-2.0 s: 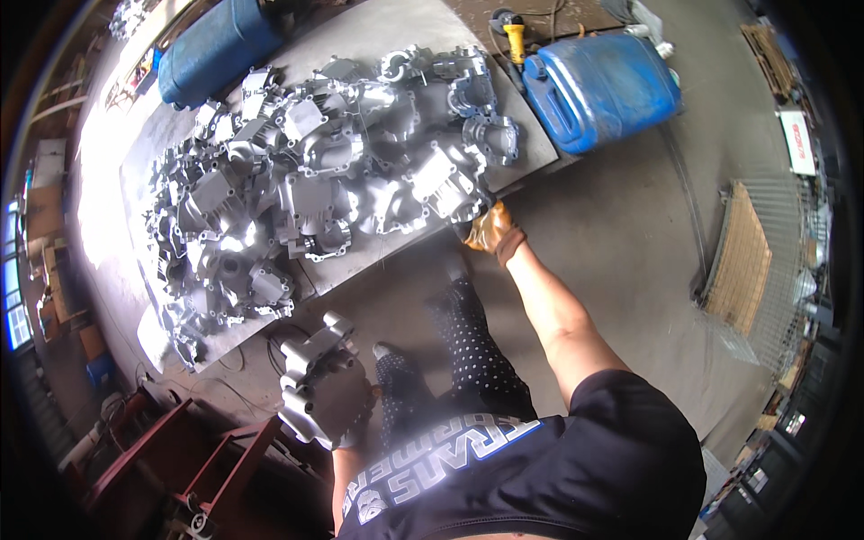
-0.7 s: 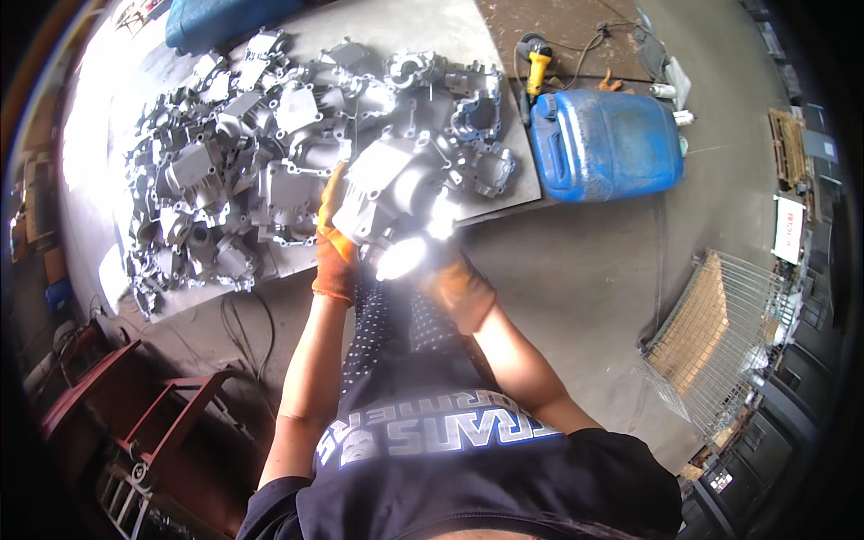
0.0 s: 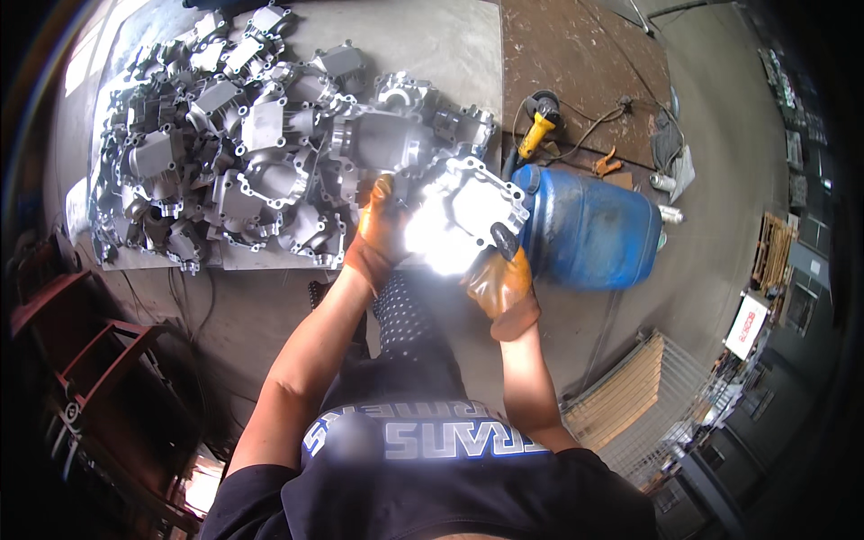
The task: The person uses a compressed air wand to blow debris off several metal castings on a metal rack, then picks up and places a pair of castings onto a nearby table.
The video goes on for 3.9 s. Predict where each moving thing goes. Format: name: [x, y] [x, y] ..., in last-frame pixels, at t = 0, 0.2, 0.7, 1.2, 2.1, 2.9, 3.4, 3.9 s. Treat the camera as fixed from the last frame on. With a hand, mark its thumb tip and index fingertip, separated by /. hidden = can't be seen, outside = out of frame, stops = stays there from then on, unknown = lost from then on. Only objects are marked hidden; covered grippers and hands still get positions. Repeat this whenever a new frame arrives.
silver metal casting: [382, 146] [394, 132] [383, 119] [361, 149] hidden hidden hidden hidden
silver metal casting: [466, 213] [469, 188] [451, 141] [457, 166] hidden hidden hidden hidden
silver metal casting: hidden hidden hidden hidden hidden [105, 490] [97, 463] [102, 476]
left hand: [390, 193]/[411, 166] [431, 185]/[435, 167] [382, 140]/[396, 151] [302, 271]/[313, 256] [333, 420]/[334, 415] [169, 474]/[170, 485] [131, 496]/[132, 501] [122, 488]/[127, 489]
right hand: [506, 228]/[480, 217] [512, 180]/[482, 177] [479, 128]/[471, 141] [492, 211]/[492, 206] [240, 313]/[243, 317] [99, 451]/[97, 444] [85, 435]/[88, 433] [92, 450]/[95, 448]

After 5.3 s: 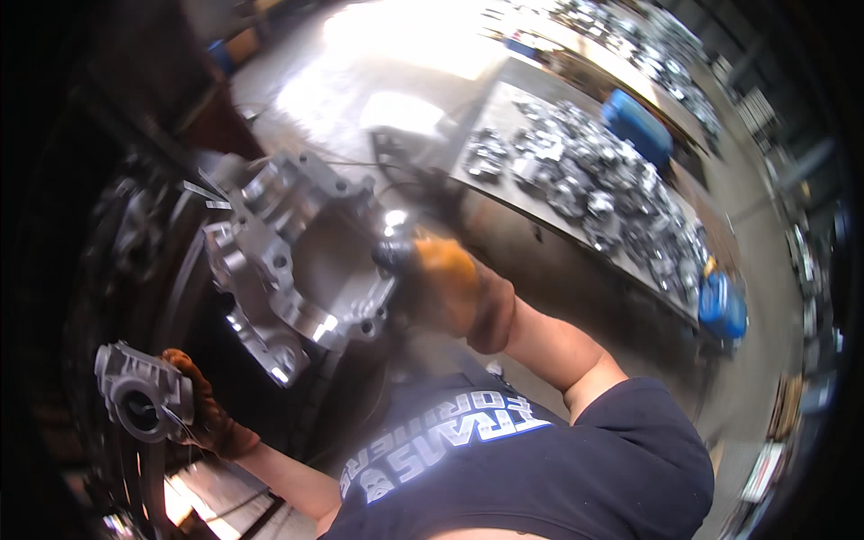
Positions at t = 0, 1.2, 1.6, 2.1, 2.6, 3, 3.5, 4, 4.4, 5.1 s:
silver metal casting: [304, 263] [719, 247] [718, 215] [693, 213] [689, 254] [695, 236] [695, 236] [695, 236] [695, 236] hidden
silver metal casting: [142, 391] [616, 181] [620, 188] [646, 205] [669, 201] [676, 203] [673, 212] [664, 214] [664, 214] hidden
left hand: [153, 410]/[153, 358] [637, 204]/[630, 188] [631, 199]/[620, 173] [665, 211]/[646, 198] [681, 203]/[669, 184] [681, 191]/[675, 189] [688, 215]/[688, 202] [673, 214]/[666, 203] [675, 210]/[675, 198] [568, 449]/[561, 452]
right hand: [407, 252]/[380, 246] [724, 262]/[717, 254] [722, 224]/[717, 224] [699, 219]/[699, 222] [691, 256]/[692, 257] [694, 215]/[691, 212] [671, 206]/[670, 211] [687, 233]/[685, 229] [709, 270]/[711, 270] [618, 296]/[617, 288]

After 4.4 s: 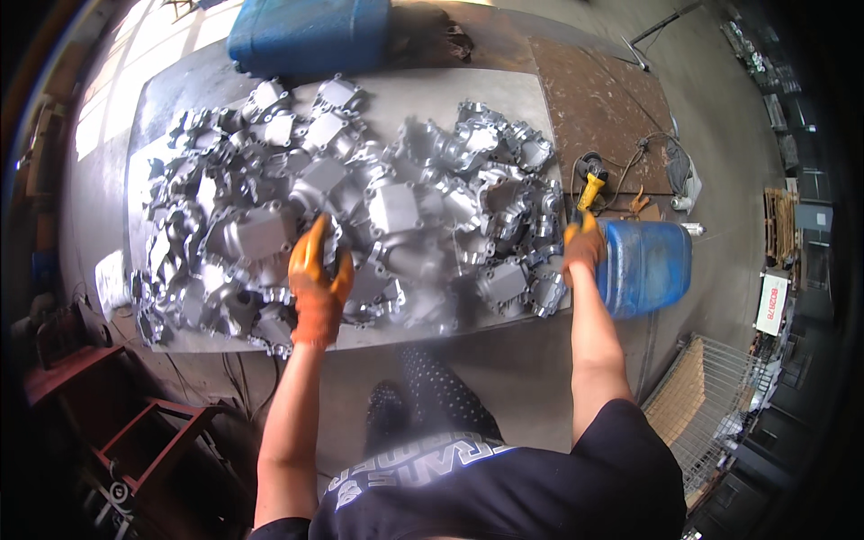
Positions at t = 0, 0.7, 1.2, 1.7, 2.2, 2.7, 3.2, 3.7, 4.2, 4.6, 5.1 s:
left hand: [341, 254]/[327, 224] [393, 509]/[393, 506] [386, 492]/[388, 488] outside outside outside outside outside outside stops
right hand: [574, 223]/[581, 217] [366, 368]/[364, 351] [300, 416]/[296, 409] [212, 537]/[207, 536] outside outside unknown

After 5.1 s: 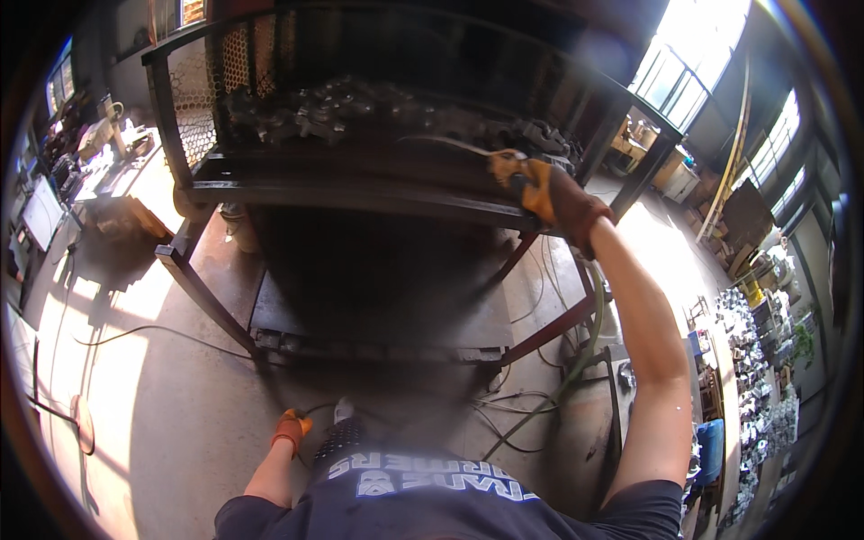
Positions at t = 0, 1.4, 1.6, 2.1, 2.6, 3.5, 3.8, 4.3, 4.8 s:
compressed air wand with hose: [502, 162] [427, 127] [396, 115] [376, 115] [403, 119] [528, 234] [522, 232] [525, 212] [511, 266]
silver metal casting: hidden [312, 101] [308, 97] [312, 95] [318, 92] [391, 50] [351, 115] [366, 104] [413, 62]
silver metal casting: hidden hidden hidden hidden hidden [414, 112] [400, 143] [409, 133] [420, 120]
left hand: [308, 420]/[303, 417] [303, 147]/[311, 115] [306, 147]/[310, 114] [308, 149]/[312, 116] [313, 139]/[315, 113] [363, 36]/[371, 38] [330, 127]/[324, 118] [348, 116]/[351, 101] [398, 51]/[403, 49]
right hand: [523, 185]/[520, 167] [435, 173]/[436, 157] [401, 156]/[414, 147] [383, 137]/[401, 135] [413, 147]/[423, 142] [520, 273]/[528, 253] [521, 288]/[530, 250] [514, 249]/[518, 220] [500, 299]/[510, 272]

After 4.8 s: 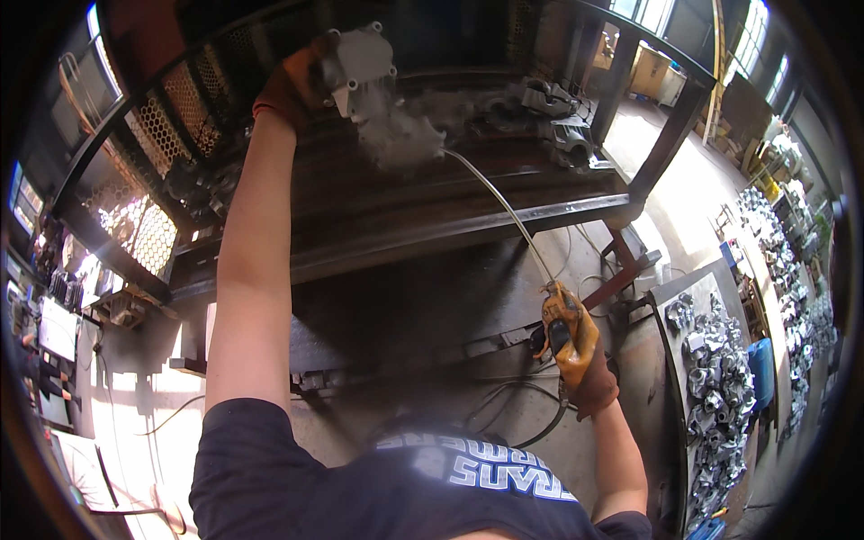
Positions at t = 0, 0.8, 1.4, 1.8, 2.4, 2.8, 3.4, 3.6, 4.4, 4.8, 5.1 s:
compressed air wand with hose: [556, 297] [431, 190] [406, 184] [446, 194] [517, 274] [535, 297] [571, 299] [573, 277] [321, 154] [247, 147] [247, 118]
silver metal casting: [360, 70] [260, 168] [263, 169] [235, 186] stops
silver metal casting: [398, 135] [297, 126] [297, 126] [302, 130] [296, 119] [303, 121] [390, 169] [395, 171] [390, 198] stops
left hand: [340, 49]/[347, 43] [246, 168]/[241, 171] [243, 179]/[224, 181] [306, 158]/[284, 128] [286, 92]/[286, 84] [304, 73]/[299, 70] [415, 174]/[421, 162] [423, 207]/[430, 194] [424, 245]/[423, 222] [285, 256]/[264, 237] [198, 211]/[187, 205]
right hand: [550, 340]/[556, 304] [470, 217]/[462, 190] [426, 209]/[424, 189] [459, 229]/[460, 204] [511, 314]/[514, 285] [532, 334]/[531, 305] [558, 333]/[561, 307] [564, 316]/[563, 289] [357, 165]/[343, 127] [277, 156]/[273, 123] [262, 145]/[261, 127]

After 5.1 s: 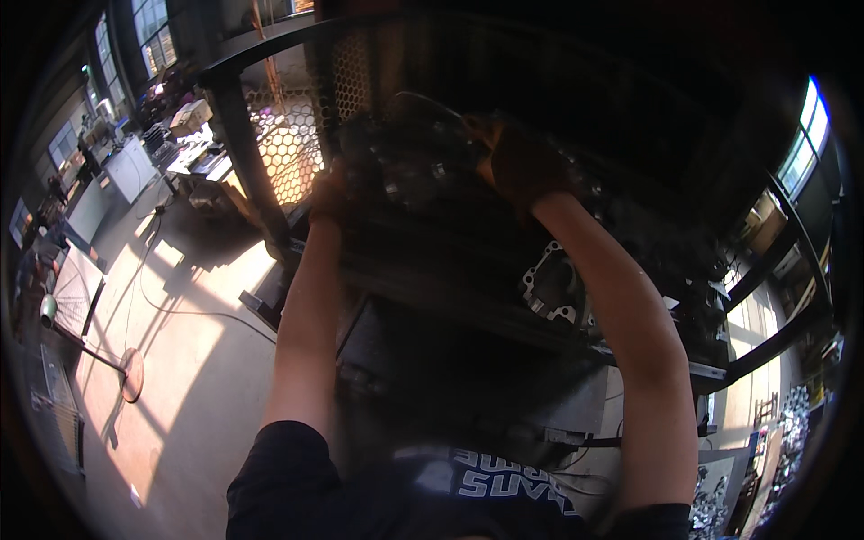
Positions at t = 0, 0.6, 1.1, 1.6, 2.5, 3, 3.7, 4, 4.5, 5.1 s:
compressed air wand with hose: [477, 127] [507, 177] [585, 255] [571, 260] [667, 378] [655, 378] [676, 250] [674, 275] [675, 234] [601, 188]
silver metal casting: [412, 180] [412, 180] [436, 179] [421, 184] [470, 216] [465, 249] stops
silver metal casting: hidden [579, 183] [579, 183] [579, 183] [579, 183] [579, 183] [579, 183] [584, 195] [569, 168] [553, 192]
left hand: [350, 174]/[340, 160] [359, 160]/[355, 141] [406, 188]/[420, 156] [406, 155]/[390, 149] [474, 246]/[511, 232] [455, 323]/[486, 317] [516, 163]/[526, 136] [552, 209]/[563, 190] [542, 182]/[550, 173] [524, 224]/[547, 202]
right hand: [482, 167]/[483, 144] [509, 217]/[517, 192] [593, 292]/[594, 259] [581, 301]/[581, 271] [653, 403]/[650, 389] [642, 415]/[651, 391] [670, 307]/[687, 288] [672, 305]/[683, 290] [668, 265]/[674, 249] [610, 209]/[624, 202]

